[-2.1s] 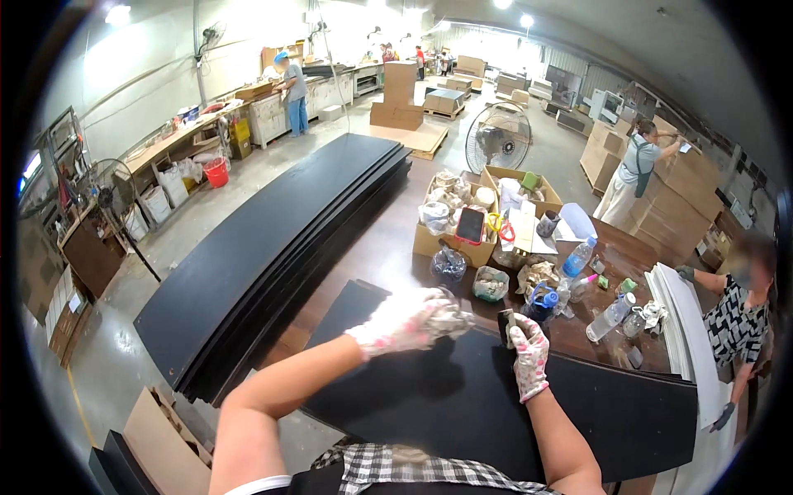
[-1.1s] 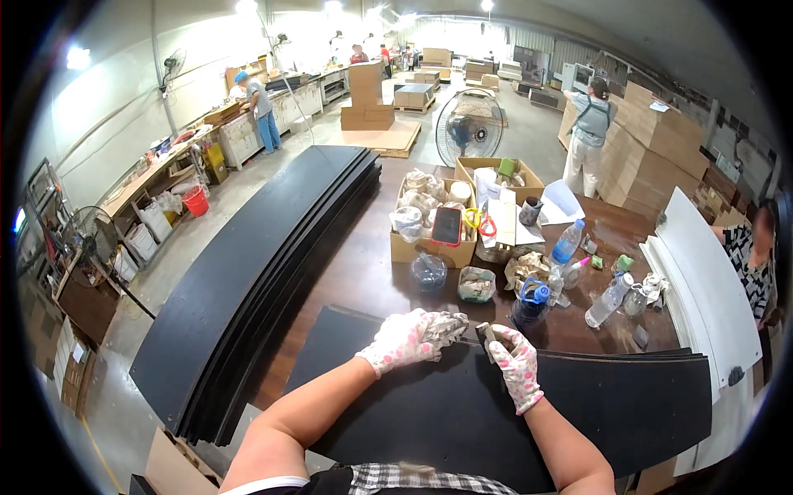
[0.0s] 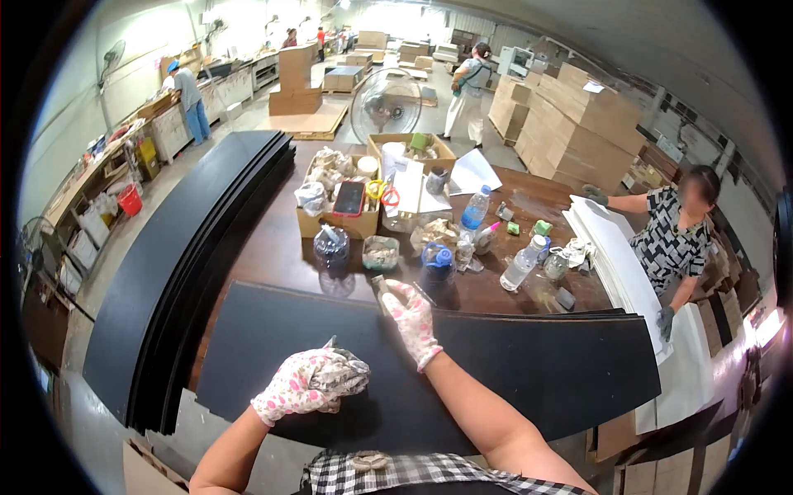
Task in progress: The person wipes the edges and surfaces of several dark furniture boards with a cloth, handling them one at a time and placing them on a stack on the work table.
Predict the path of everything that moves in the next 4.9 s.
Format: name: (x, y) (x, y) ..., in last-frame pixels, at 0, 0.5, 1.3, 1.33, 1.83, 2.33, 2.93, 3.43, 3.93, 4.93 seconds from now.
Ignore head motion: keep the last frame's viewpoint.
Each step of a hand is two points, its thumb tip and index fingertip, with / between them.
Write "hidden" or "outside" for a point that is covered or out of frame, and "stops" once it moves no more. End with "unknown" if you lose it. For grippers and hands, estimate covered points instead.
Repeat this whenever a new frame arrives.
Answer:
crumpled grey-white cloth: (341, 371) (281, 374) (312, 382) (313, 382) (312, 385) (302, 384) (298, 387) (309, 378) (461, 363) (449, 364)
small sanding block: (380, 292) (357, 289) (269, 272) (270, 277) (261, 289) (374, 306) (450, 313) (522, 323) (632, 321) (644, 324)
left hand: (343, 400)/(350, 364) (285, 398)/(285, 363) (308, 409)/(306, 372) (309, 409)/(307, 372) (305, 414)/(306, 373) (295, 413)/(294, 372) (298, 416)/(293, 376) (311, 400)/(307, 368) (461, 376)/(463, 353) (453, 371)/(446, 351)
right hand: (383, 297)/(385, 284) (364, 299)/(363, 283) (269, 280)/(266, 267) (270, 284)/(266, 272) (259, 296)/(256, 284) (368, 317)/(366, 304) (438, 317)/(442, 316) (516, 329)/(519, 321) (628, 322)/(631, 319) (642, 326)/(644, 322)

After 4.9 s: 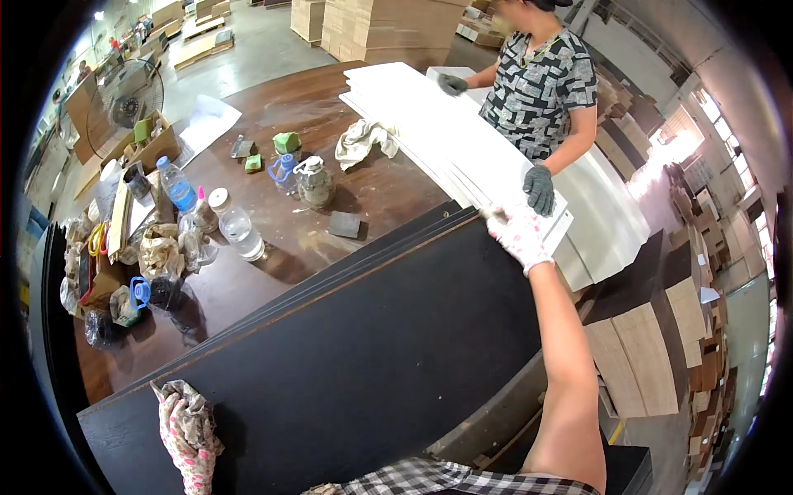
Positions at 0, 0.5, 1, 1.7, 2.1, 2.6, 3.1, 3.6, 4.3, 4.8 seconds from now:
crumpled grey-white cloth: (192, 415) (191, 409) (188, 415) (192, 412) (192, 413) (197, 405) (173, 433) (126, 455) stops
small sanding block: (494, 217) (469, 227) (444, 213) (515, 193) (367, 253) (271, 298) (204, 333) (86, 394) (98, 389) (131, 370)
left hand: (199, 421)/(184, 401) (199, 422)/(182, 400) (197, 420)/(184, 400) (203, 421)/(182, 399) (201, 420)/(185, 399) (212, 422)/(193, 399) (187, 462)/(168, 425) (142, 478)/(124, 453) stops
right hand: (490, 221)/(493, 212) (464, 237)/(466, 230) (457, 224)/(449, 212) (515, 197)/(512, 189) (382, 263)/(377, 251) (291, 309)/(282, 297) (213, 345)/(202, 329) (92, 400)/(86, 391) (99, 394)/(95, 389) (129, 377)/(131, 372)

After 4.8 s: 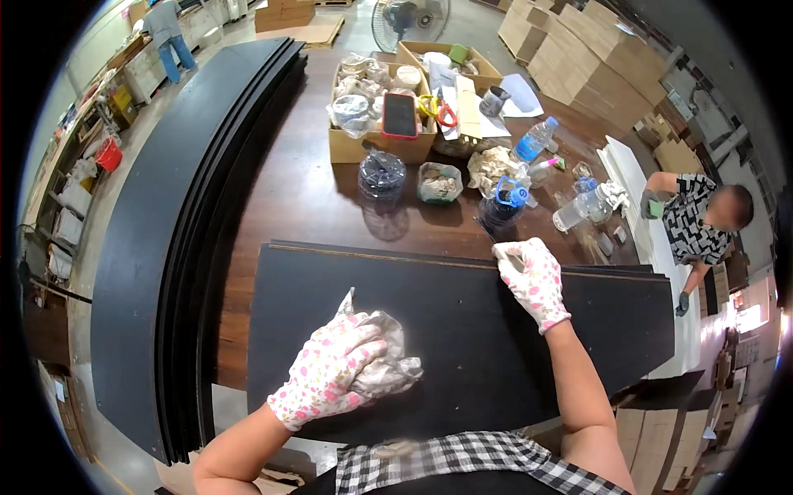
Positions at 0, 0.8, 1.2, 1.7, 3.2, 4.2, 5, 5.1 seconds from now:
crumpled grey-white cloth: (384, 354) (407, 331) (496, 303) (598, 288) (661, 279) (223, 218) (377, 431) (454, 452)
small sanding block: (507, 255) (597, 265) (610, 266) (657, 271) (678, 340) (641, 325) (581, 249) (574, 260)
long dark furniture board: (458, 349) (458, 349) (458, 349) (458, 349) (458, 349) (458, 349) (475, 327) (471, 338)
left hand: (373, 388)/(386, 345) (397, 369)/(414, 319) (499, 320)/(508, 291) (594, 299)/(602, 281) (653, 293)/(656, 275) (249, 250)/(244, 221) (375, 456)/(366, 445) (453, 462)/(458, 445)
right hand: (487, 259)/(487, 256) (587, 267)/(583, 269) (611, 271)/(610, 265) (656, 276)/(654, 273) (679, 341)/(681, 334) (645, 330)/(648, 309) (578, 249)/(582, 218) (580, 260)/(585, 228)

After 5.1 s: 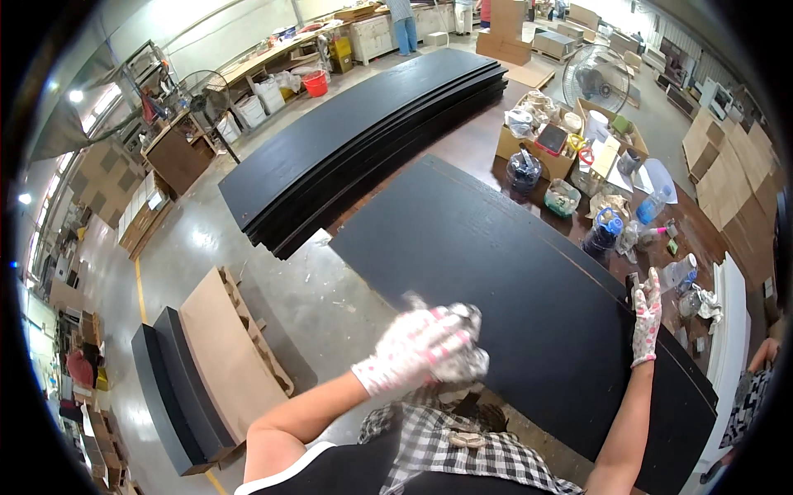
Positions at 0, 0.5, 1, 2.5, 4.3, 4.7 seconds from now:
crumpled grey-white cloth: (456, 344) (519, 407) (644, 201) (576, 145) (328, 59) (365, 86)
small sanding block: (633, 290) (668, 314) hidden hidden hidden hidden
long dark furniture board: (527, 309) (557, 357) (683, 343) (672, 343) hidden (559, 226)
left hand: (447, 361)/(465, 331) (508, 412)/(536, 397) (620, 228)/(648, 201) (568, 170)/(591, 134) (357, 59)/(350, 50) (387, 96)/(372, 80)
right hand: (637, 290)/(651, 267) (674, 324)/(685, 299) unknown

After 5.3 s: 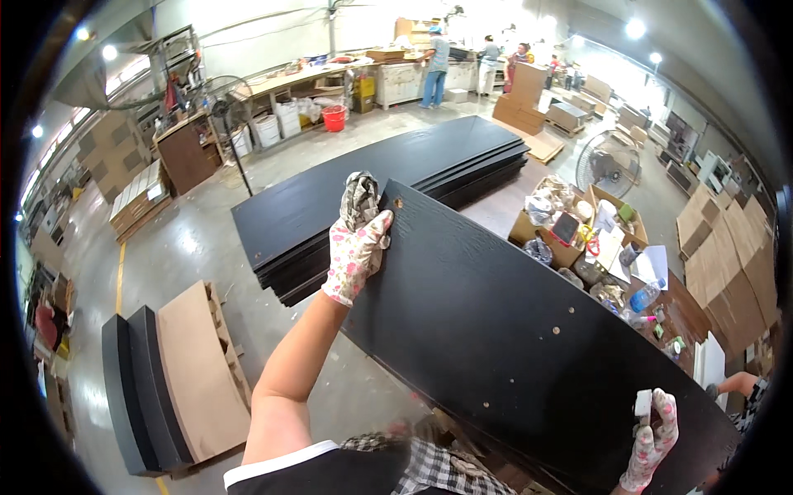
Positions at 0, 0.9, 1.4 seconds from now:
crumpled grey-white cloth: (361, 200) (373, 226) (376, 225)
small sanding block: (642, 410) (410, 197) (485, 231)
long dark furniture board: (533, 359) (463, 327) (470, 328)
left hand: (387, 213)/(367, 182) (390, 244)/(380, 214) (390, 243)/(376, 209)
right hand: (643, 434)/(659, 392) (420, 213)/(412, 184) (490, 251)/(482, 219)

